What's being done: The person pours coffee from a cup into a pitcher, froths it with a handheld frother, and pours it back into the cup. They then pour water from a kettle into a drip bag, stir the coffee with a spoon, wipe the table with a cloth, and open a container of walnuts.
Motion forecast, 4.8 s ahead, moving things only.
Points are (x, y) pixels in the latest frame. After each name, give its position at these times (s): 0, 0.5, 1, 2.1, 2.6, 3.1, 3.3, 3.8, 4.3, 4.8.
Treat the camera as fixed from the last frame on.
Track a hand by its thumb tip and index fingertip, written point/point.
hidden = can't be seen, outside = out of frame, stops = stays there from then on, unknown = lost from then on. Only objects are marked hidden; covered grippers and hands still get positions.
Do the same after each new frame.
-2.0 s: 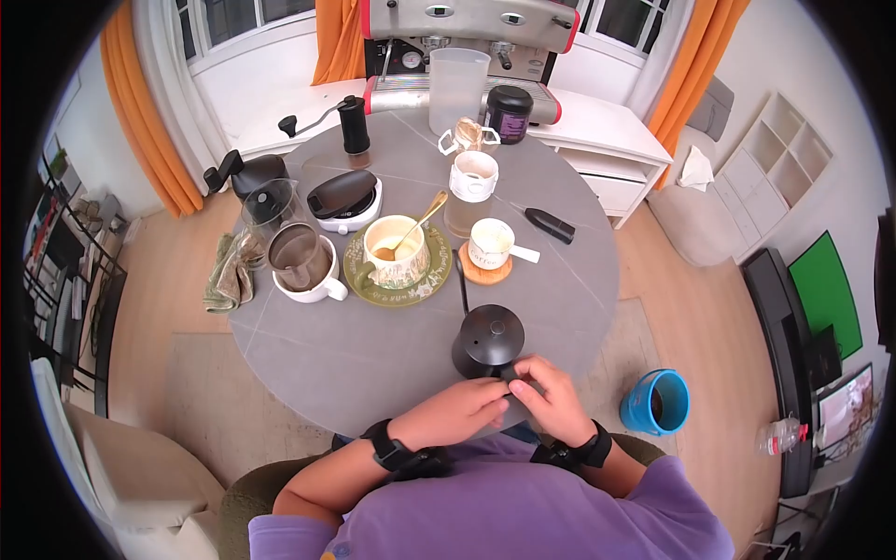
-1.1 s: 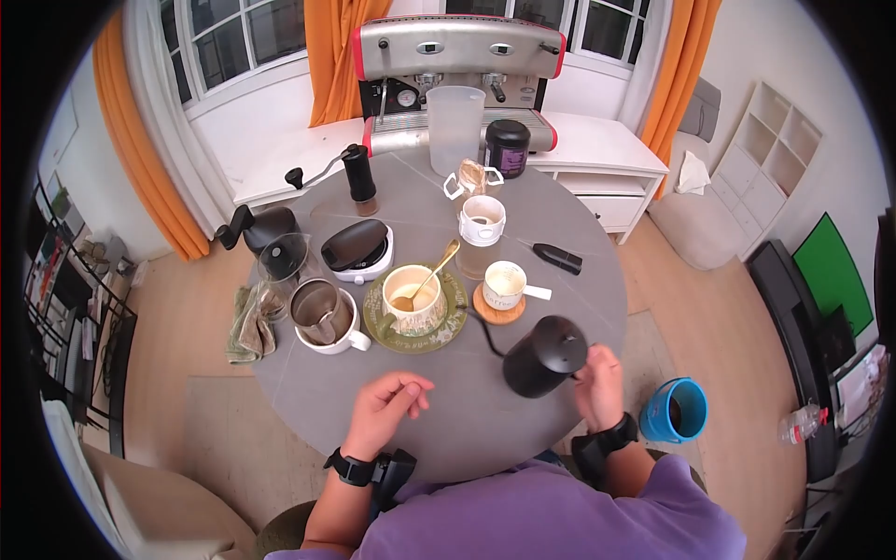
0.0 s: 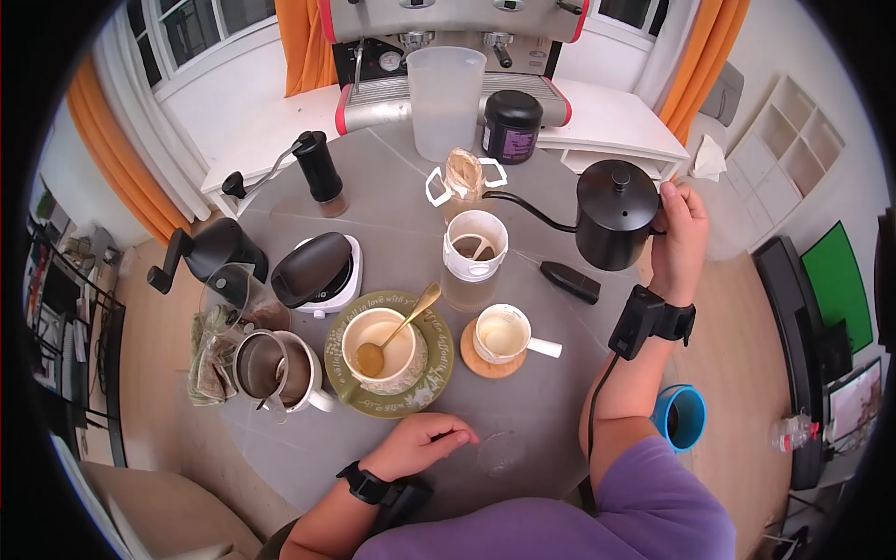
black gooseneck kettle: (615, 218) (615, 225) (621, 227) (609, 225) (606, 230) (605, 234) (607, 232) (603, 234) (606, 231) (610, 231)
round black kettle lid: (617, 193) (613, 203) (618, 205) (606, 203) (600, 209) (601, 213) (601, 210) (598, 212) (602, 208) (604, 207)
right hand: (667, 181)/(666, 204) (661, 186)/(665, 213) (668, 187)/(671, 214) (654, 187)/(660, 213) (651, 190)/(660, 219) (651, 191)/(660, 221) (650, 190)/(659, 219) (646, 188)/(654, 216) stops

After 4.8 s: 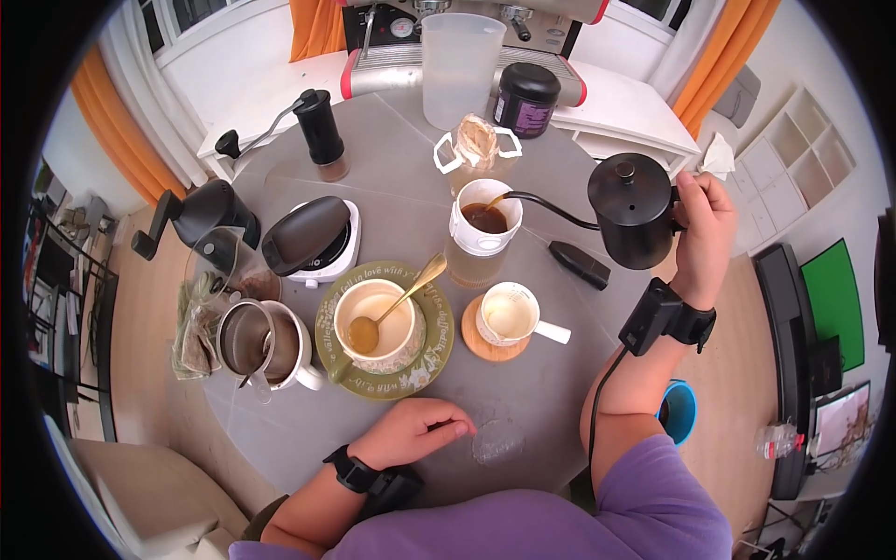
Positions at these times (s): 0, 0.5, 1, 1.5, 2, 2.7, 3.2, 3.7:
round black kettle lid: (629, 188) (623, 188) (623, 188) (627, 196) (633, 195) (628, 185) (640, 184) (651, 185)
right hand: (681, 171)/(682, 200) (677, 173)/(682, 203) (678, 173)/(682, 204) (683, 178)/(686, 205) (688, 176)/(690, 206) (686, 170)/(683, 196) (694, 169)/(694, 199) (697, 170)/(701, 202)

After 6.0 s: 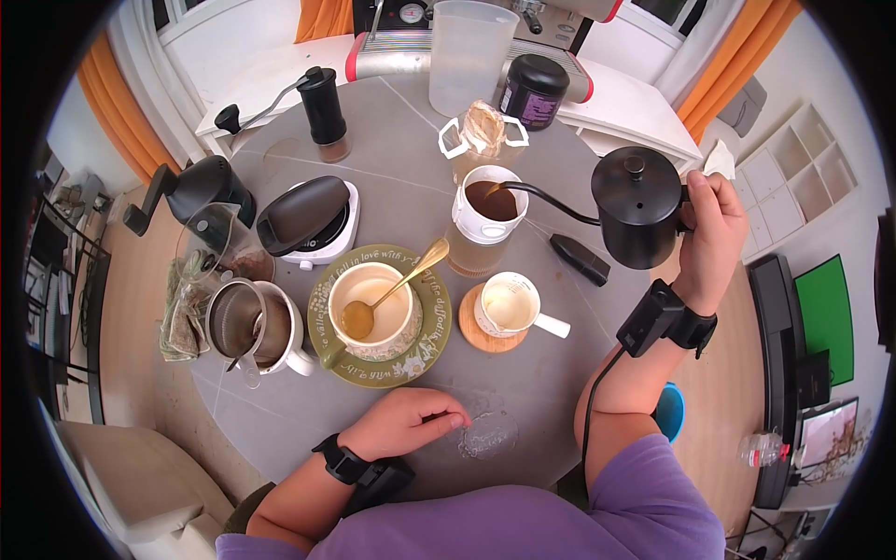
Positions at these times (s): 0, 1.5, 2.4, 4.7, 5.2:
right hand: (695, 170)/(693, 199) (677, 162)/(679, 189) (699, 175)/(697, 207) unknown

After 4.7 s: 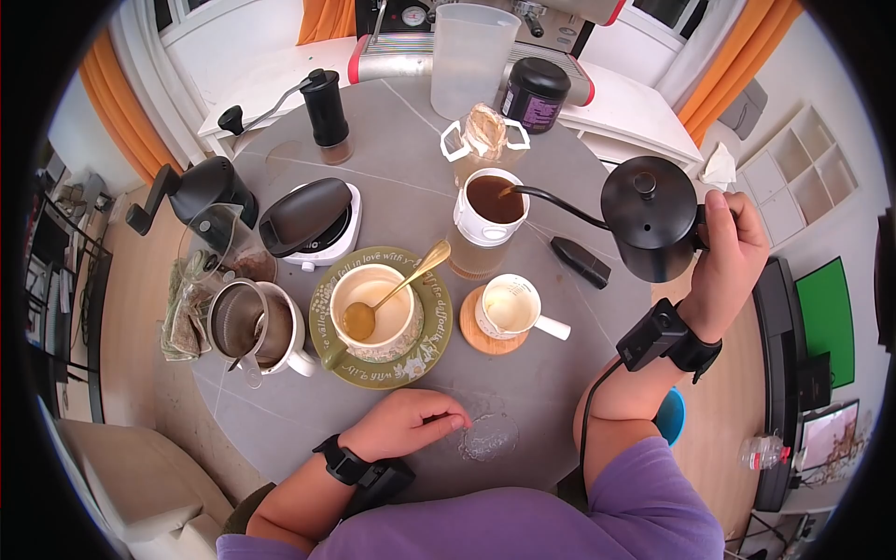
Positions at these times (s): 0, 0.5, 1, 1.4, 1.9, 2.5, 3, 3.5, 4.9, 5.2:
black gooseneck kettle: hidden hidden (644, 211) (637, 209) (634, 222) (599, 299) (589, 298) (553, 274) stops
round black kettle lid: hidden hidden (645, 185) (643, 181) (651, 192) (615, 274) (609, 281) (606, 285) hidden hidden

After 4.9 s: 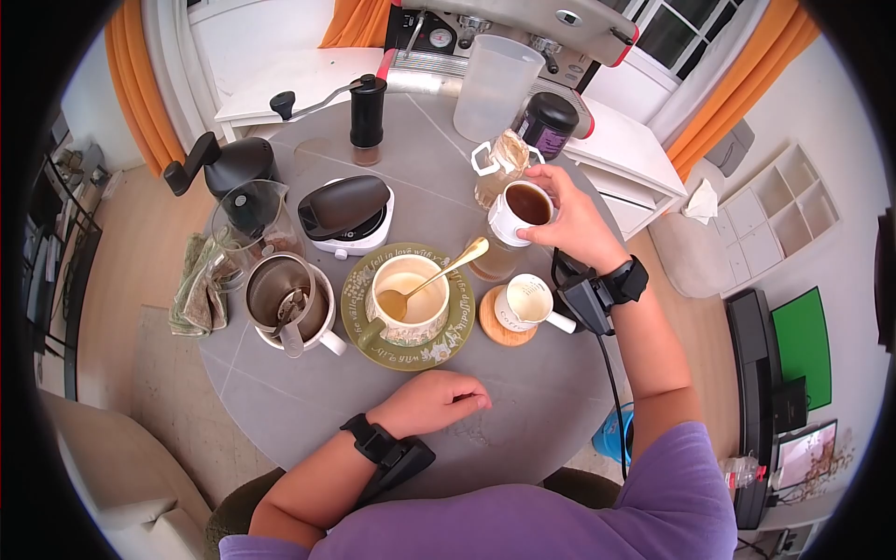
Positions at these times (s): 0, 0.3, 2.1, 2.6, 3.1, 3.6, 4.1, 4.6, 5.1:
black gooseneck kettle: (571, 273) (571, 273) (571, 273) (571, 273) (571, 273) (571, 273) (589, 298) (596, 302) (608, 385)
round black kettle lid: hidden hidden hidden hidden hidden hidden (606, 288) (614, 290) (634, 382)
right hand: (522, 234)/(530, 173) (522, 233)/(531, 173) (524, 240)/(528, 178) (524, 237)/(530, 176) (521, 236)/(527, 178) (536, 239)/(544, 170) (620, 311)/(623, 307) (632, 312)/(623, 330) (664, 387)/(656, 410)

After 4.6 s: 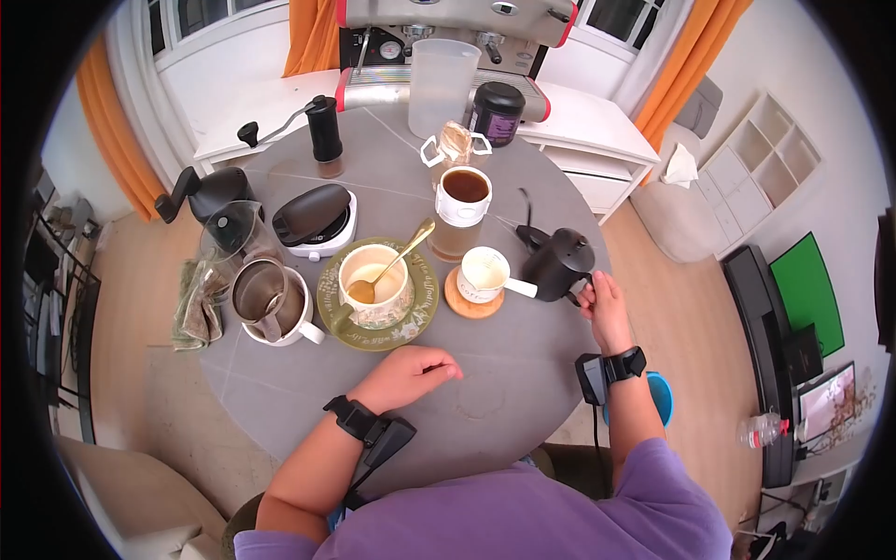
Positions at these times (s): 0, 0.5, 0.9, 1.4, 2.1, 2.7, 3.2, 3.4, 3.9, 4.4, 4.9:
black gooseneck kettle: (557, 266) (574, 340) (459, 376) (440, 369) (431, 365) (425, 365) (425, 366) (425, 367) (429, 368) (427, 354) (439, 287)
round black kettle lid: (573, 251) (596, 331) (461, 372) (442, 366) (432, 365) (511, 356) (498, 352) stops
white coffee filter cup: (463, 195) (463, 195) (463, 195) (463, 195) (463, 195) (463, 195) (463, 195) (463, 195) (463, 195) (469, 184) (486, 170)
left hand: (454, 371)/(459, 376) (452, 377)/(455, 381) (436, 439)/(431, 437) (449, 405)/(407, 315) (455, 399)/(406, 310) (445, 403)/(396, 313) (443, 406)/(393, 312) (443, 408)/(394, 315) (447, 404)/(413, 333) (450, 394)/(408, 318) (460, 332)/(411, 249)
right hand: (596, 270)/(591, 289) (633, 334)/(629, 360) (508, 362)/(508, 381) (483, 353)/(485, 342) (434, 371)/(445, 351) (515, 350)/(523, 343) (523, 325)/(530, 301) (512, 225)/(521, 165) (463, 218)/(468, 157) (470, 206)/(477, 151) (493, 206)/(489, 122)

